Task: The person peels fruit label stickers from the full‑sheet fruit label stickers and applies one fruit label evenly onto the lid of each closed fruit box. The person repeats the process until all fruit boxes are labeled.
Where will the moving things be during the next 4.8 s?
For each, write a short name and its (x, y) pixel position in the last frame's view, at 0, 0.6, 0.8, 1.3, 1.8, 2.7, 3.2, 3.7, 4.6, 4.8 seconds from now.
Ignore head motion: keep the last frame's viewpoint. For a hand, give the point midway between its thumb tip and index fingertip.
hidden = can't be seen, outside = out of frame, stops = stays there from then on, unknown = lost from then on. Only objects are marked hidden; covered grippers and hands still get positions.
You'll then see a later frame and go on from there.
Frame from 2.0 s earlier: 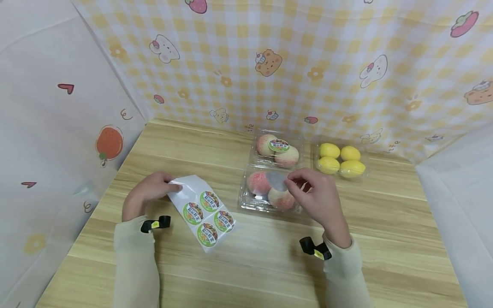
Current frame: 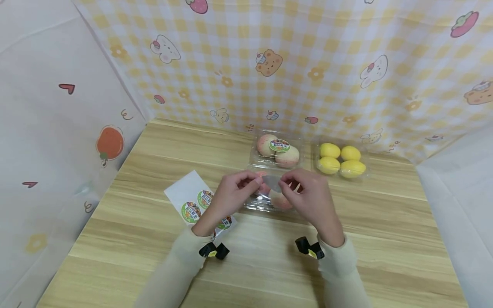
oval fruit label sticker: (272, 182) (265, 190) (265, 186) (265, 182) (266, 182) (272, 178) (275, 176) (274, 178) (273, 183) (272, 183)
right hand: (280, 183) (269, 193) (268, 194) (275, 184) (277, 179) (282, 179) (283, 178) (283, 180) (279, 184) (279, 184)

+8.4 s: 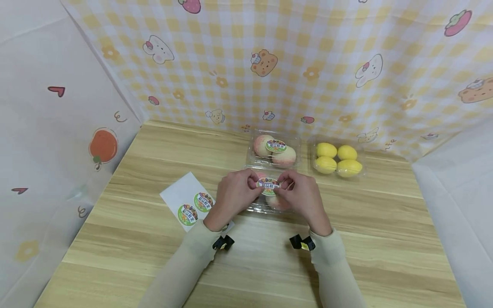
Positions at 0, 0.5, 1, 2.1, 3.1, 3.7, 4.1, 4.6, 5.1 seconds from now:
left hand: (258, 187) (258, 187) (258, 187) (262, 188) (250, 184) (237, 179) stops
right hand: (275, 188) (275, 188) (275, 188) (270, 189) (281, 188) (294, 184) (297, 185) (299, 188) (299, 188)

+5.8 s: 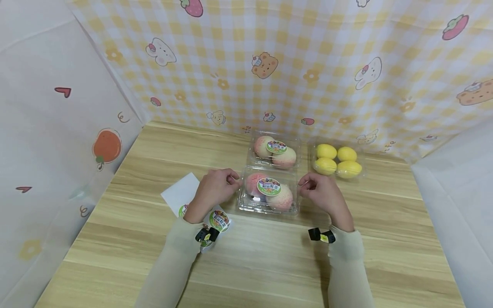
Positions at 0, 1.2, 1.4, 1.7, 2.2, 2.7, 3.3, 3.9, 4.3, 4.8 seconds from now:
oval fruit label sticker: (269, 187) (264, 185) (264, 185) (262, 185) (260, 185) (256, 184) (249, 182) (243, 180) (238, 178) (231, 175)
clear box of two peaches: (268, 192) (264, 191) (263, 191) (262, 191) (260, 190) (256, 190) (249, 188) (244, 185) (239, 185) (234, 182)
left hand: (236, 183) (232, 182) (232, 182) (231, 181) (228, 180) (225, 178) (218, 175) (213, 172) (208, 170) (203, 167)
right hand: (299, 189) (294, 189) (293, 189) (292, 189) (290, 189) (286, 190) (277, 191) (269, 193) (262, 195) (254, 193)

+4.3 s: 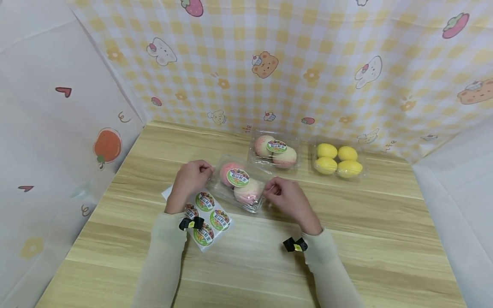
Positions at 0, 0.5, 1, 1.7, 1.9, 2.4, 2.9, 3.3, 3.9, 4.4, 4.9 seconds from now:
oval fruit label sticker: (238, 177) (231, 174) (224, 170) (215, 167) (213, 165) (210, 161) (210, 159) (210, 154) (210, 150) (211, 147) (211, 144)
clear box of two peaches: (240, 184) (234, 182) (227, 178) (217, 174) (215, 172) (213, 169) (213, 165) (212, 160) (213, 155) (212, 152) (214, 150)
left hand: (209, 169) (204, 166) (197, 161) (187, 159) (185, 159) (180, 159) stops
right hand: (262, 194) (255, 193) (247, 190) (239, 183) (237, 180) (228, 182) (229, 172) (232, 166) (234, 161) stops

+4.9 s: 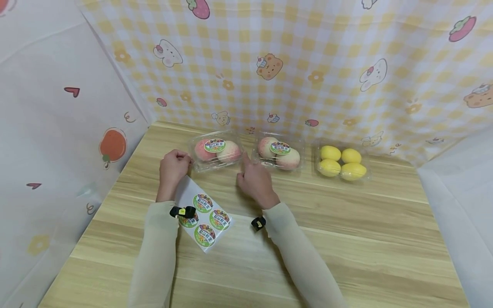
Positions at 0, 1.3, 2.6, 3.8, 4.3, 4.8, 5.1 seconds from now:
left hand: (184, 157) (214, 155) (319, 182) (321, 174) (322, 174) (323, 177) (324, 182)
right hand: (240, 162) (301, 166) (373, 174) (372, 172) (371, 172) (373, 175) (373, 178)

